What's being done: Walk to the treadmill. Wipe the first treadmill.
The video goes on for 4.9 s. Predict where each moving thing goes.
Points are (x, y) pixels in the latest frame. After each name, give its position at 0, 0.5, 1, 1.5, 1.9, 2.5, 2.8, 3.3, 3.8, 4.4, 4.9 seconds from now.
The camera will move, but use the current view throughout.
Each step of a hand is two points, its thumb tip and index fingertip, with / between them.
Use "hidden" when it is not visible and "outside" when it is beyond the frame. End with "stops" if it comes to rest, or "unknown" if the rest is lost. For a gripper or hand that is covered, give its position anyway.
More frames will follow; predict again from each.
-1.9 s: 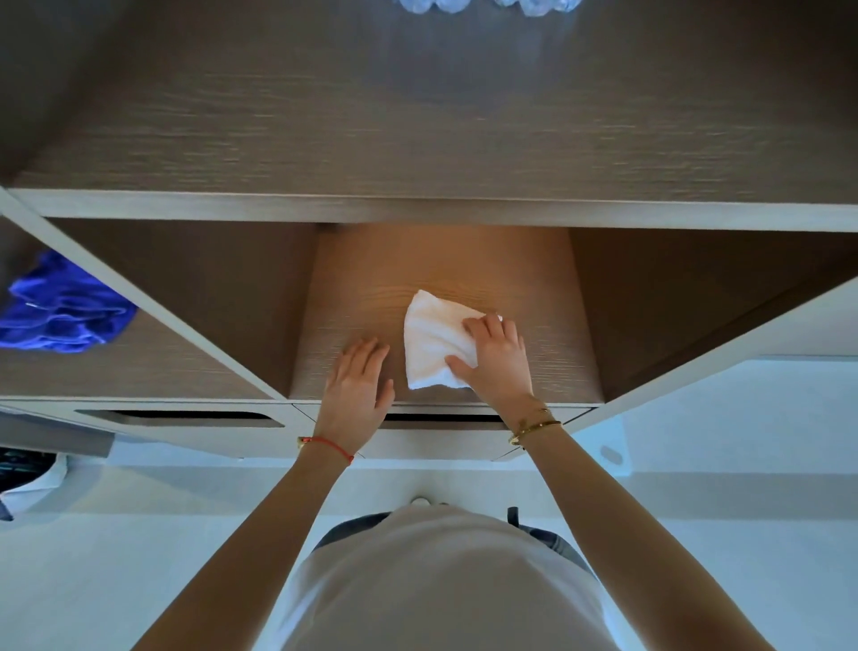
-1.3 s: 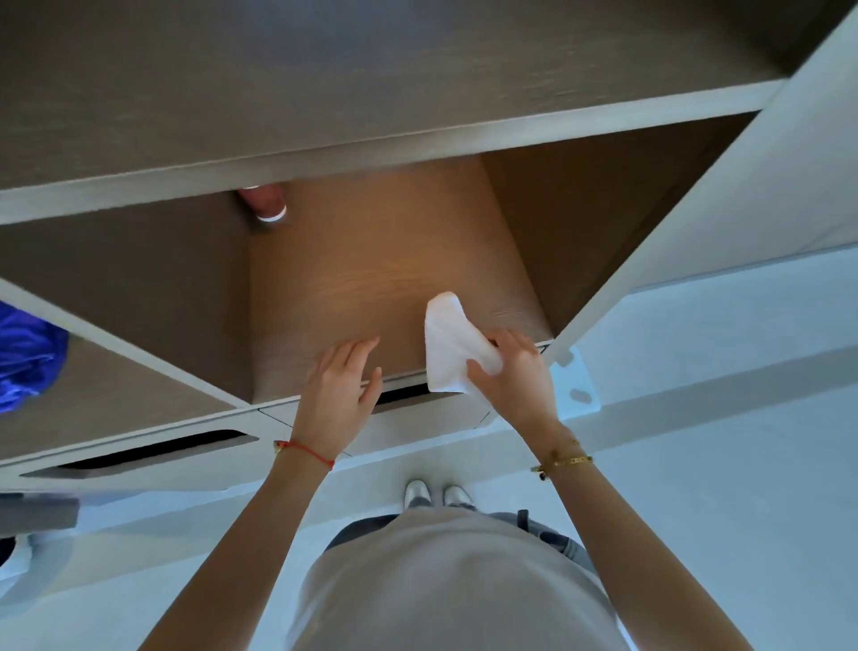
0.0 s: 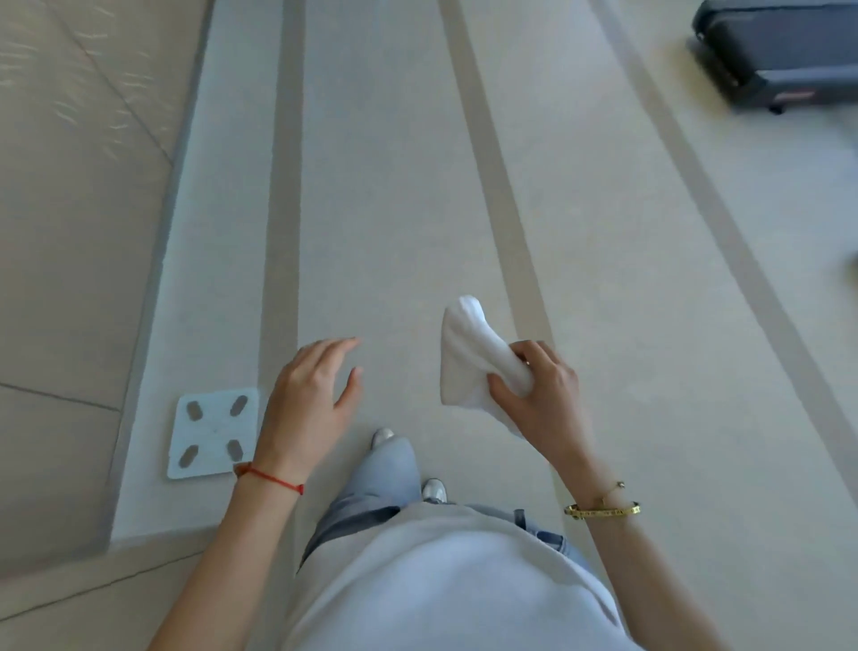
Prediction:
white towel: (479, 362) (626, 222) (744, 135) outside outside outside outside outside outside outside outside
left hand: (349, 373)/(352, 344) (548, 180)/(548, 175) (689, 80)/(687, 85) (855, 11)/(849, 17) outside outside outside outside outside outside outside
right hand: (494, 378)/(506, 363) (636, 236)/(648, 230) (753, 144)/(764, 144) outside outside outside outside outside outside outside outside

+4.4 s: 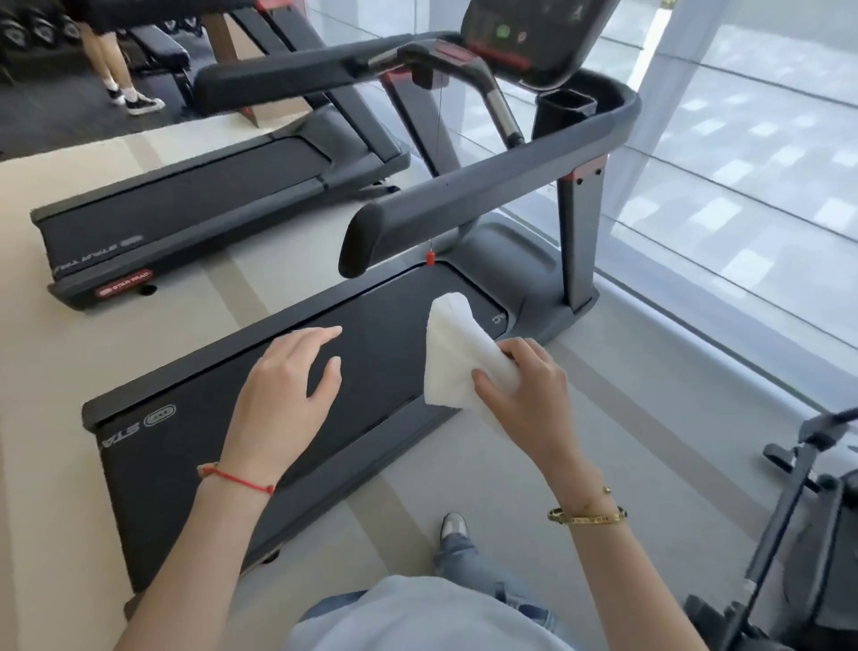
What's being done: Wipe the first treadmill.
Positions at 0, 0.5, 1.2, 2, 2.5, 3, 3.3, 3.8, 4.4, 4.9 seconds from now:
white towel: (463, 358) (484, 198) (444, 175) (450, 186) (426, 195) (414, 197) (463, 177) (450, 185) (554, 141) (574, 134)
left hand: (331, 362)/(336, 332) (366, 235)/(360, 212) (372, 204)/(372, 200) (368, 202)/(368, 199) (366, 211)/(356, 204) (367, 209)/(358, 208) (367, 208)/(355, 206) (395, 191)/(391, 191) (487, 150)/(484, 154) (524, 135)/(522, 142)
right hand: (480, 373)/(491, 361) (500, 195)/(507, 187) (460, 184)/(436, 160) (427, 178)/(423, 181) (393, 177)/(410, 195) (380, 178)/(401, 200) (439, 156)/(457, 176) (436, 166)/(437, 177) (544, 128)/(535, 134) (565, 129)/(557, 126)

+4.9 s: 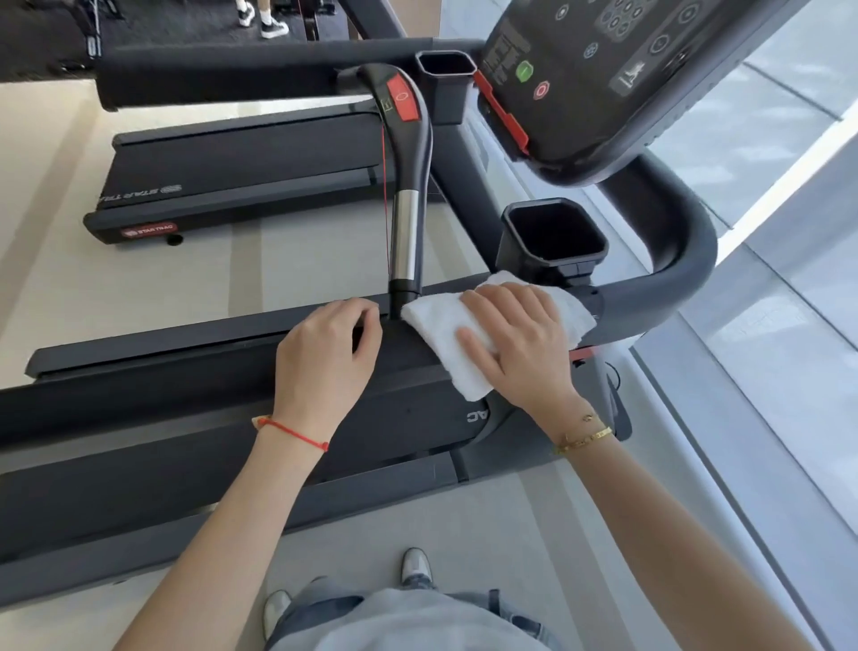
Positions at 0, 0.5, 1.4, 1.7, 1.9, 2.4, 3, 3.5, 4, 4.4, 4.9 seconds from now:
white towel: (489, 329) (512, 326) (318, 355) (197, 374) (144, 382) (41, 400) (109, 390) (140, 392) (393, 343) (539, 321) (626, 276)
left hand: (366, 313)/(372, 317) (402, 314)/(407, 322) (134, 354)/(152, 366) (27, 373)/(56, 381) outside/(13, 386) outside outside outside/(10, 382) (279, 340)/(292, 339) (430, 315)/(438, 309) (505, 281)/(506, 271)
right hand: (465, 318)/(471, 298) (486, 311)/(485, 297) (265, 335)/(309, 346) (124, 349)/(182, 353) (59, 357)/(129, 368) outside/(29, 379) (72, 343)/(98, 377) (84, 375)/(125, 352) (357, 330)/(374, 313) (517, 302)/(519, 288) (628, 259)/(620, 249)

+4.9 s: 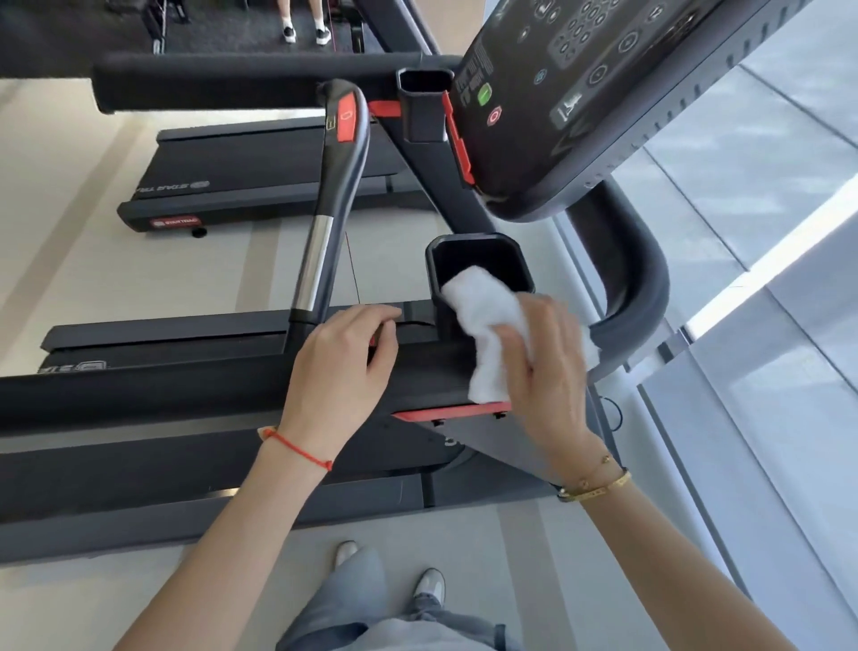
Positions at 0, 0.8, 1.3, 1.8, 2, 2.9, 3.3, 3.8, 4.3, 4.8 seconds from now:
white towel: (509, 336) (526, 289) (516, 282) (513, 275) (509, 279) (491, 270) (489, 270) (505, 277) (510, 285) (481, 271)
left hand: (387, 326)/(398, 313) (436, 251)/(427, 253) (441, 253)/(438, 261) (436, 254)/(439, 253) (438, 254)/(439, 256) (440, 249)/(438, 259) (440, 248)/(437, 261) (438, 252)/(438, 254) (440, 253)/(437, 253) (436, 253)/(438, 274)
right hand: (510, 318)/(508, 304) (508, 263)/(524, 246) (502, 258)/(505, 233) (503, 252)/(501, 224) (500, 261)/(504, 236) (470, 249)/(469, 232) (471, 248)/(474, 233) (488, 254)/(497, 235) (494, 268)/(511, 258) (446, 250)/(445, 237)

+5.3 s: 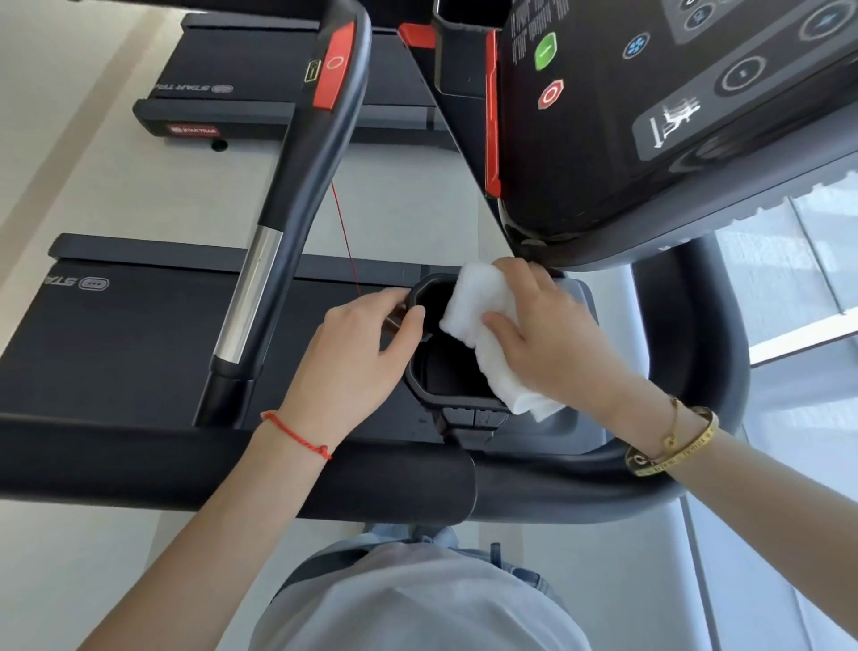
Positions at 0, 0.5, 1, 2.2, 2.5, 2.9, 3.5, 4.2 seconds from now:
white towel: (499, 340) (515, 357) (524, 388) (575, 413) (526, 385) (517, 335) (464, 318) (451, 306)
left hand: (419, 305)/(423, 300) (425, 301)/(439, 272) (425, 303)/(441, 277) (424, 305)/(435, 276) (423, 306)/(436, 275) (420, 324)/(423, 291) (375, 356)/(385, 344) (413, 342)/(410, 295)
right hand: (489, 311)/(493, 264) (510, 322)/(534, 326) (521, 361)/(553, 391) (557, 407)/(562, 369) (512, 348)/(547, 303) (492, 307)/(491, 248) (456, 307)/(400, 318) (439, 296)/(446, 255)

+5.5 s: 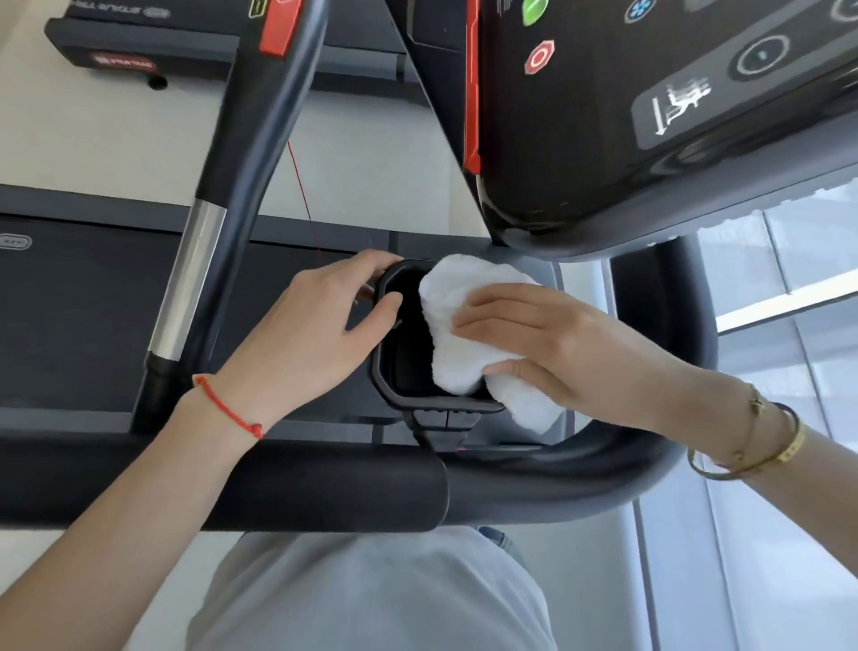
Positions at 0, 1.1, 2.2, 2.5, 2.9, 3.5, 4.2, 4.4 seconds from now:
white towel: (483, 333) (483, 329) (490, 333) (495, 329) (469, 352) (492, 353) (486, 357) (508, 351)
left hand: (399, 293)/(409, 263) (393, 287)/(401, 242) (393, 291)/(404, 246) (392, 292)/(403, 248) (392, 292)/(402, 245) (391, 295)/(405, 249) (395, 295)/(411, 248) (395, 294)/(404, 252)
right hand: (480, 358)/(463, 333) (464, 371)/(483, 376) (462, 359)/(484, 359) (494, 366)/(500, 352) (435, 373)/(459, 386) (466, 390)/(502, 387) (450, 401)/(472, 385) (498, 394)/(491, 327)

